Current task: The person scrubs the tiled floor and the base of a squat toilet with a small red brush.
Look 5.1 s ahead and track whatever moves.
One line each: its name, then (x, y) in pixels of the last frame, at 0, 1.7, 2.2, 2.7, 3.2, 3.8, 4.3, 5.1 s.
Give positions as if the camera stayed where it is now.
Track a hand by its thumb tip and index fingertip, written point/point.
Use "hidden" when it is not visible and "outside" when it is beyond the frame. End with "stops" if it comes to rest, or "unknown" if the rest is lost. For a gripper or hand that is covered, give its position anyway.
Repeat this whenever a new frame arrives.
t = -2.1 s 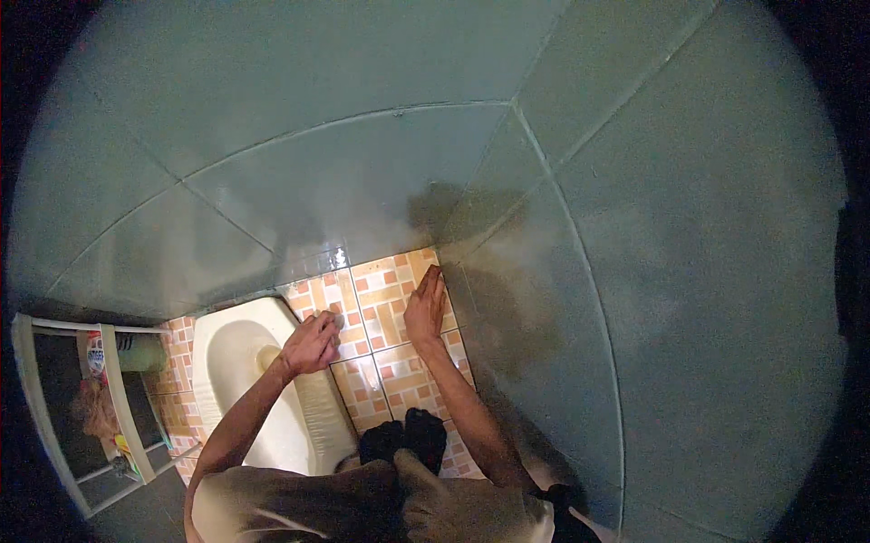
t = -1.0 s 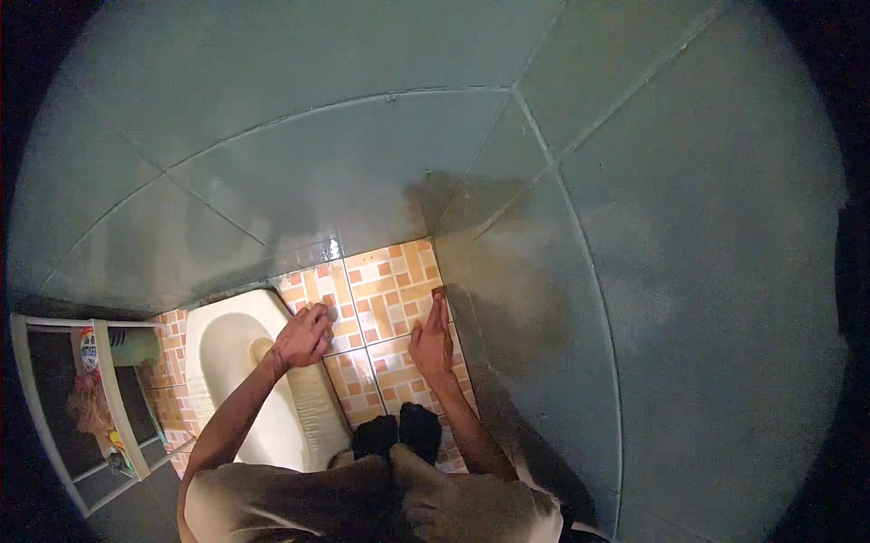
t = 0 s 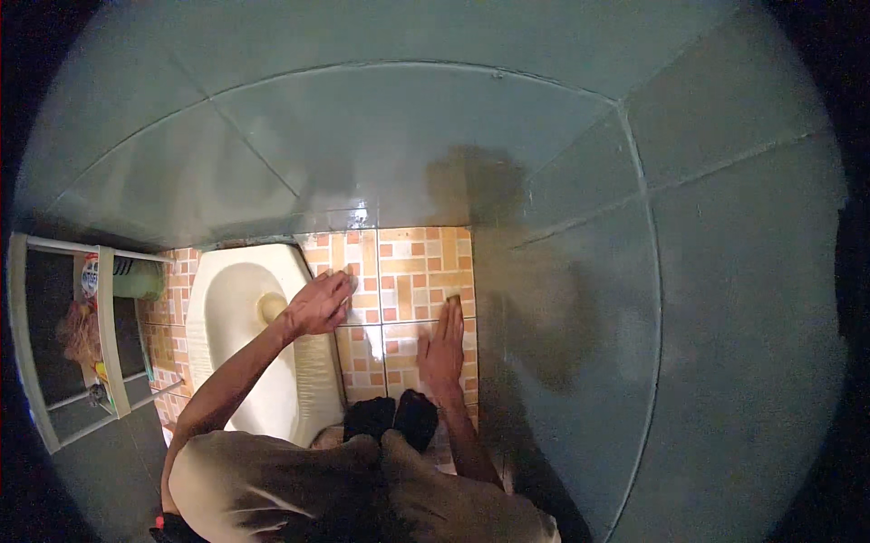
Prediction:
small red scrub brush: (454, 301) (429, 238) (389, 238) (334, 254) (353, 261) (331, 259) (319, 236) (309, 242)
left hand: (342, 307)/(351, 287) (344, 305)/(350, 290) (338, 314)/(342, 301) (338, 313)/(340, 301) (336, 334)/(337, 324) (347, 381)/(350, 365) (352, 375)/(351, 369) (351, 376)/(351, 373)
right hand: (424, 328)/(449, 301) (400, 260)/(429, 235) (367, 262)/(388, 236) (345, 272)/(331, 245) (364, 269)/(361, 255) (345, 267)/(334, 253) (330, 248)/(321, 239) (319, 253)/(315, 243)

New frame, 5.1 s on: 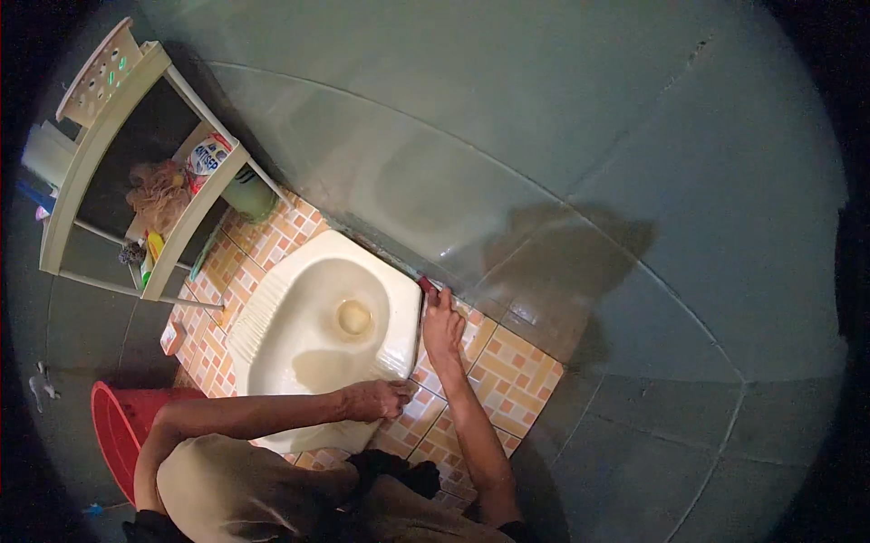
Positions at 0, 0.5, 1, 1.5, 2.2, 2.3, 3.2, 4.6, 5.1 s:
small red scrub brush: (430, 289) (481, 321) (435, 291) (444, 294) (442, 294) (435, 289) (444, 293) (432, 290) (503, 331)
right hand: (432, 305)/(435, 294) (485, 342)/(487, 321) (441, 315)/(441, 291) (450, 316)/(452, 297) (447, 315)/(450, 303) (438, 309)/(441, 298) (448, 313)/(450, 300) (436, 311)/(439, 294) (505, 349)/(507, 330)

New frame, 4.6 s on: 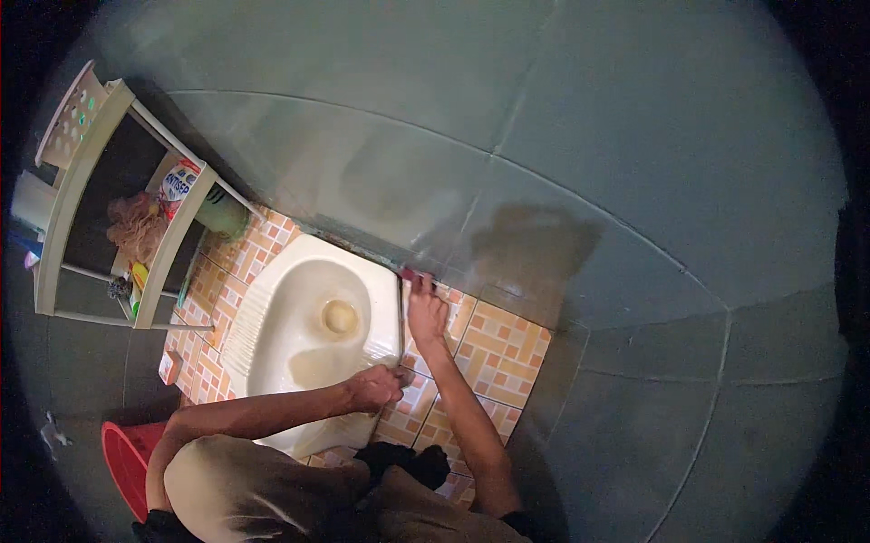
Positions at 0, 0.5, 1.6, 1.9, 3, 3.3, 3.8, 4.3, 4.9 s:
small red scrub brush: (412, 277) (487, 307) (470, 299) (491, 306) (449, 285) (451, 286) (458, 294) (456, 293) (464, 290)
left hand: (386, 407)/(384, 404) (394, 404)/(386, 401) (391, 403)/(383, 399) (392, 407)/(385, 402) (171, 436)/(181, 437) (138, 498)/(157, 496) unknown
right hand: (419, 296)/(420, 280) (492, 324)/(491, 305) (476, 317)/(473, 299) (493, 323)/(492, 303) (457, 300)/(457, 293) (461, 302)/(460, 296) (463, 311)/(461, 298) (456, 310)/(454, 289) (474, 307)/(464, 287)

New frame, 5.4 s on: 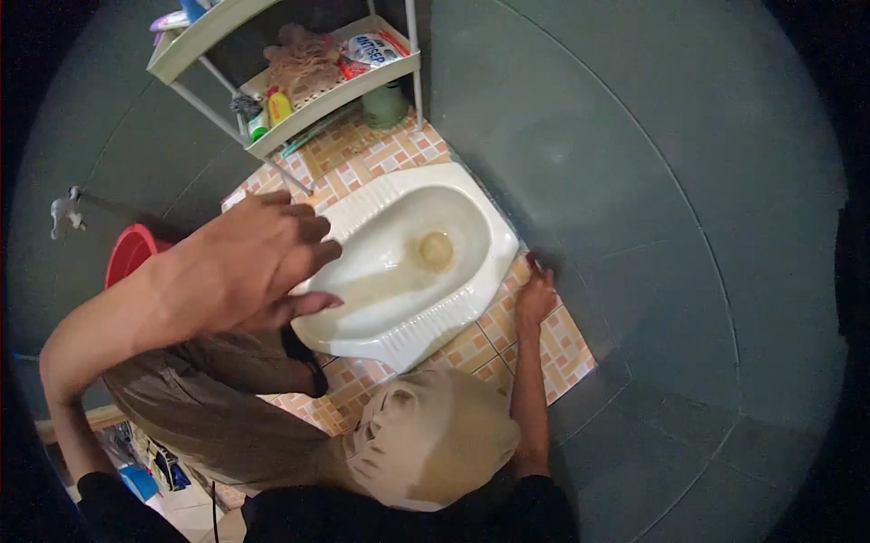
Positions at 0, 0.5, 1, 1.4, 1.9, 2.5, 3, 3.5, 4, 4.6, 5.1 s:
small red scrub brush: (533, 262) (524, 263) (513, 258) (526, 253) (519, 265) (523, 263) (526, 276) (525, 279) (535, 289) (544, 303) (531, 287)
left hand: (324, 305)/(318, 260) (356, 366)/(372, 331) (422, 290)/(430, 266) (388, 318)/(396, 307) (353, 273)/(383, 258) (352, 218)/(373, 201) (383, 209)/(414, 193) (381, 223)/(408, 196) (385, 220)/(413, 196) (395, 207)/(426, 195) (386, 228)/(414, 206)
right hand: (534, 282)/(533, 257) (520, 280)/(524, 268) (511, 276)/(515, 272) (525, 275)/(525, 269) (515, 285)/(515, 271) (512, 278)/(513, 271) (516, 294)/(518, 292) (516, 296)/(519, 290) (529, 310)/(534, 295) (536, 319)/(542, 311) (525, 305)/(533, 294)

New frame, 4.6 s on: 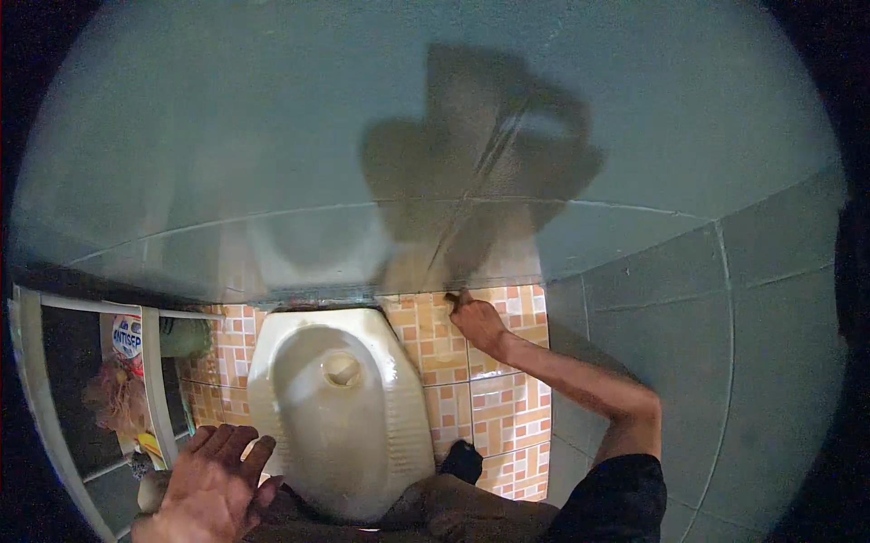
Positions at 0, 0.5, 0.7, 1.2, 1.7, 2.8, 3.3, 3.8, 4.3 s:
small red scrub brush: (455, 297) (432, 301) (443, 309) (430, 304) (430, 304) (418, 312) (420, 306) (391, 306) (417, 311)
left hand: (265, 478)/(266, 442) (282, 488)/(272, 451) (280, 483)/(270, 446) (276, 493)/(262, 454) (280, 492)/(268, 454) (283, 500)/(268, 458) stops
right hand: (465, 315)/(462, 303) (444, 319)/(440, 303) (442, 323)/(435, 304) (430, 311)/(426, 306) (433, 317)/(431, 305) (428, 324)/(412, 307) (428, 322)/(416, 303) (410, 322)/(402, 305) (426, 327)/(409, 310)

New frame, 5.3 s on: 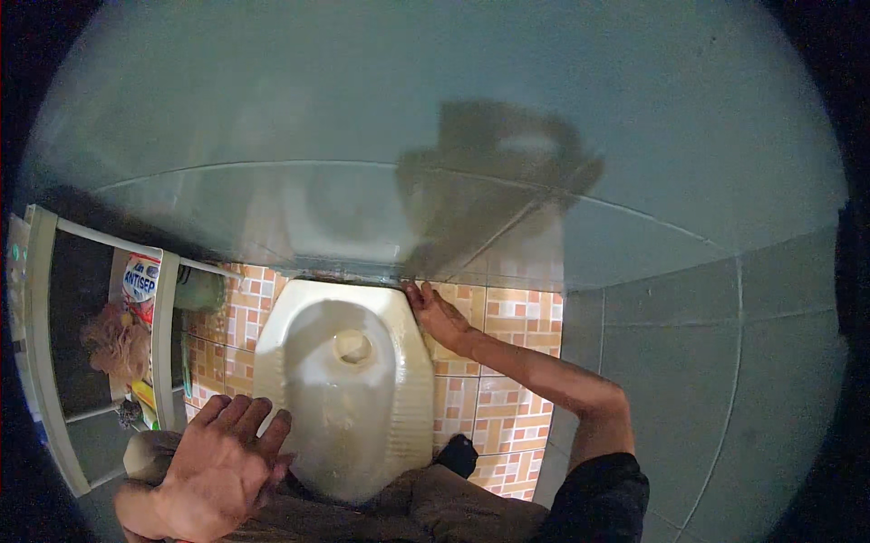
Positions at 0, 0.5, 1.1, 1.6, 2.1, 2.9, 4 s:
small red scrub brush: (412, 291) (457, 305) (433, 294) (417, 288) (442, 307) (446, 310) (407, 288)
right hand: (427, 309)/(409, 286) (472, 320)/(448, 298) (439, 313)/(432, 290) (419, 305)/(408, 279) (459, 321)/(438, 300) (457, 327)/(444, 299) (426, 309)/(414, 283)

